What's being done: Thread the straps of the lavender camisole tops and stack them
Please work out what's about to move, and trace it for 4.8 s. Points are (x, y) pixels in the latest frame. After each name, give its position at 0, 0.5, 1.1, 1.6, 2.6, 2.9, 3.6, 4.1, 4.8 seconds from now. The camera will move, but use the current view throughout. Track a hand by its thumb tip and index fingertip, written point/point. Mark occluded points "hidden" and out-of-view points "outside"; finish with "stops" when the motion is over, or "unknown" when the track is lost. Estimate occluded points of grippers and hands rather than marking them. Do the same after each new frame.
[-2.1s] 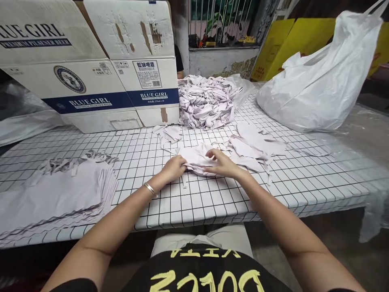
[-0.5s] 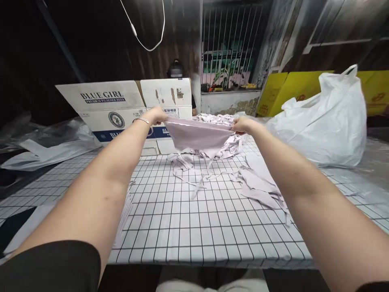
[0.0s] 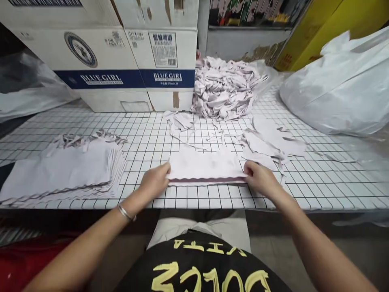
lavender camisole top: (207, 165) (201, 184) (205, 185) (198, 182) (200, 186) (195, 186) stops
left hand: (163, 176)/(168, 174) (175, 158)/(170, 162) (197, 196)/(201, 175) (182, 154)/(196, 163) (184, 178)/(181, 173) (183, 176)/(182, 175) (184, 175)/(183, 178) stops
right hand: (249, 177)/(249, 175) (223, 177)/(227, 177) (180, 135)/(182, 135) (174, 120)/(175, 123) (192, 154)/(198, 155) (190, 161)/(194, 161) (188, 171)/(193, 173) stops

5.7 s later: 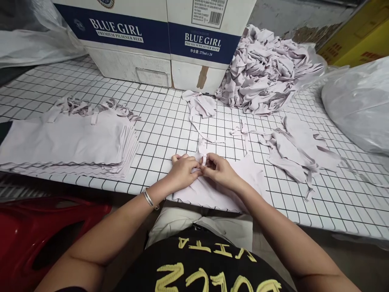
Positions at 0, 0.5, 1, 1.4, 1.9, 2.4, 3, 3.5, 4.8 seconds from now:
lavender camisole top: (216, 187) (220, 180) (220, 175) (214, 174) (215, 170) (221, 171) (235, 186) (232, 183) (221, 184)
left hand: (202, 172)/(198, 173) (202, 208)/(209, 181) (233, 212)/(241, 199) (246, 199)/(248, 201) (252, 205)/(250, 203) (282, 194)/(267, 200) (284, 153)/(288, 151) (242, 173)/(233, 168) (238, 173)/(233, 173)
right hand: (201, 168)/(205, 167) (198, 125)/(199, 119) (252, 142)/(261, 148) (249, 148)/(256, 144) (260, 112)/(263, 110) (275, 110)/(281, 104) (283, 170)/(276, 166) (272, 151)/(272, 152) (240, 171)/(243, 173)

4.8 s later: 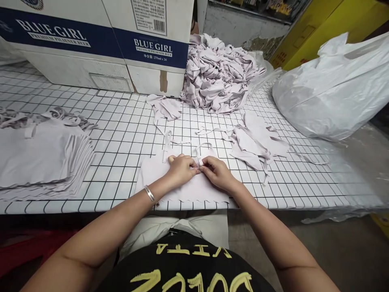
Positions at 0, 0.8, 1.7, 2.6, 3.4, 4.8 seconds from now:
lavender camisole top: (185, 183) (185, 186) (184, 183) (184, 175) (49, 80) (31, 155)
left hand: (201, 170)/(197, 171) (200, 169)/(195, 172) (200, 167)/(198, 170) (149, 182)/(139, 173) outside (34, 131)/(26, 124)
right hand: (202, 167)/(205, 169) (200, 167)/(201, 167) (195, 163)/(199, 160) (223, 187)/(229, 191) unknown

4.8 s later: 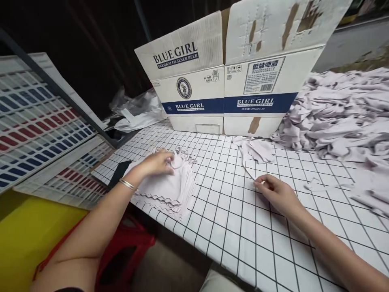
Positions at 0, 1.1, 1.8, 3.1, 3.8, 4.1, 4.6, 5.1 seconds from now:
lavender camisole top: (164, 178) (154, 183) stops
lavender camisole top: (255, 150) (293, 206) (291, 199) outside (374, 184) (283, 194) (286, 186) (311, 132)
left hand: (175, 167)/(172, 162) (285, 202)/(281, 197) (351, 209)/(328, 200) unknown
right hand: (257, 183)/(258, 184) (370, 265)/(369, 254) (328, 209)/(326, 200) unknown

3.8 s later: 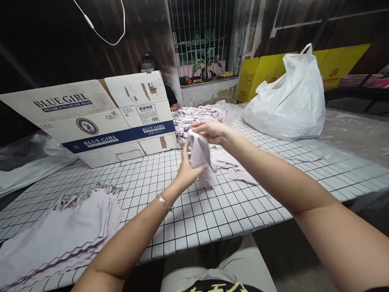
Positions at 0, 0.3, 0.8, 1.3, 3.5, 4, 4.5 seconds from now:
lavender camisole top: (201, 156) (184, 179) (182, 174) (181, 139) (253, 259) (195, 175) (204, 183)
left hand: (205, 165)/(193, 147) (172, 182)/(166, 178) (158, 171)/(160, 168) (152, 131)/(151, 131) (194, 232)/(208, 259) (147, 184)/(143, 192) (173, 186)/(171, 188)
right hand: (191, 134)/(191, 127) (189, 174)/(193, 168) (205, 167)/(202, 165) (208, 129)/(210, 124) unknown

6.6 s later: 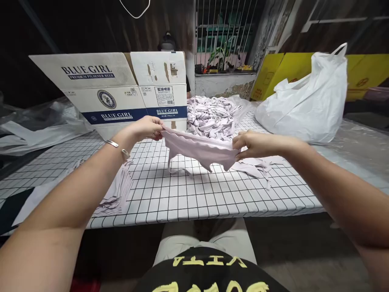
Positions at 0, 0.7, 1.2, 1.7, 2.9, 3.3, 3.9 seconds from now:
lavender camisole top: (199, 151) (187, 140) (206, 184) (201, 183) (202, 177) (200, 182) (200, 181)
left hand: (166, 134)/(165, 130) (230, 94)/(229, 96) (184, 200)/(182, 191) (199, 206)/(203, 190) (191, 160)/(205, 167) (195, 161)/(198, 159) (192, 153)/(192, 153)
right hand: (234, 161)/(235, 159) (163, 152)/(161, 152) (233, 207)/(232, 200) (190, 163)/(197, 164) (193, 139)/(195, 141) (206, 166)/(209, 163) (192, 169)/(196, 166)

